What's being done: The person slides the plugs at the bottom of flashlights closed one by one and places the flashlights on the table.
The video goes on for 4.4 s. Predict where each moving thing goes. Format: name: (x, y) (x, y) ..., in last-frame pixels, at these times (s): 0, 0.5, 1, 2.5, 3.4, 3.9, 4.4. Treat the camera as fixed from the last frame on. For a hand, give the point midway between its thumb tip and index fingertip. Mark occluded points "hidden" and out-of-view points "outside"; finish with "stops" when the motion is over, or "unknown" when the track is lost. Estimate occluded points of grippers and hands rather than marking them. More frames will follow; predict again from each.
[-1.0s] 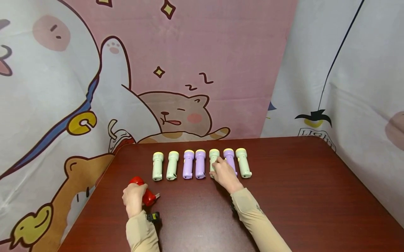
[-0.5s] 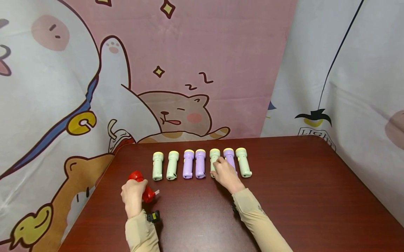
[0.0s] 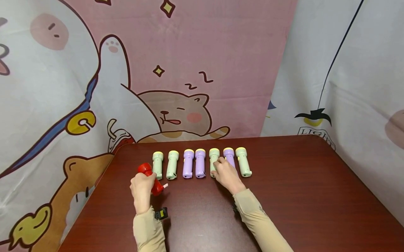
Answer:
red flashlight: (151, 178) (160, 173) (170, 168) (187, 162) (190, 163) stops
left hand: (152, 180) (162, 175) (170, 170) (188, 161) (192, 162) stops
right hand: (215, 171) (213, 168) (207, 166) (199, 173) (201, 175) stops

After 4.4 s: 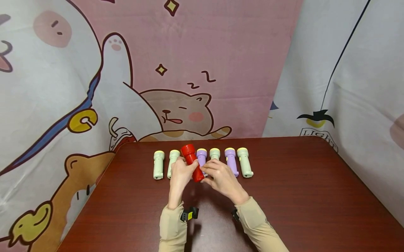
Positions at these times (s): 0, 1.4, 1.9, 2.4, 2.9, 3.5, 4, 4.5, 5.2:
red flashlight: (193, 162) (193, 163) (193, 163) (192, 163) (191, 165) (189, 167) (171, 166) (149, 159) (146, 165)
left hand: (194, 162) (195, 161) (194, 161) (193, 162) (192, 164) (188, 165) (170, 164) (147, 158) (147, 166)
right hand: (202, 176) (200, 176) (200, 176) (200, 178) (199, 179) (211, 169) (214, 171) stops

